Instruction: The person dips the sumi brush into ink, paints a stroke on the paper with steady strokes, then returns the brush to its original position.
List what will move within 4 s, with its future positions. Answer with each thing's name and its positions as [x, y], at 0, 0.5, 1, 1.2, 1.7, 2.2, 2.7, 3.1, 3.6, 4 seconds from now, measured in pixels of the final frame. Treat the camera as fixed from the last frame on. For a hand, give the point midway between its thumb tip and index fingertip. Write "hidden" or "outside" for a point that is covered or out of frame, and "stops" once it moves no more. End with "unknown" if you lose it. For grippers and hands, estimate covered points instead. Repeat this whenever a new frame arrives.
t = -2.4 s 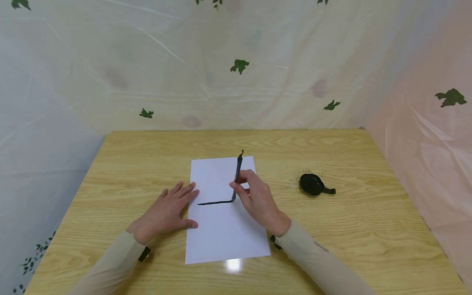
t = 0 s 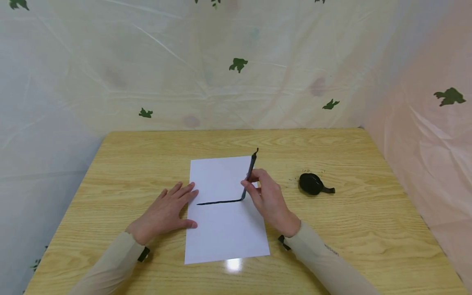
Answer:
black sumi brush: [249, 175] [252, 175] [255, 175] [256, 175] [259, 174] [262, 173] [264, 173] [266, 172] [275, 170] [282, 169]
right hand: [245, 181] [249, 180] [252, 180] [253, 180] [255, 180] [258, 179] [259, 178] [262, 178] [269, 175] [275, 172]

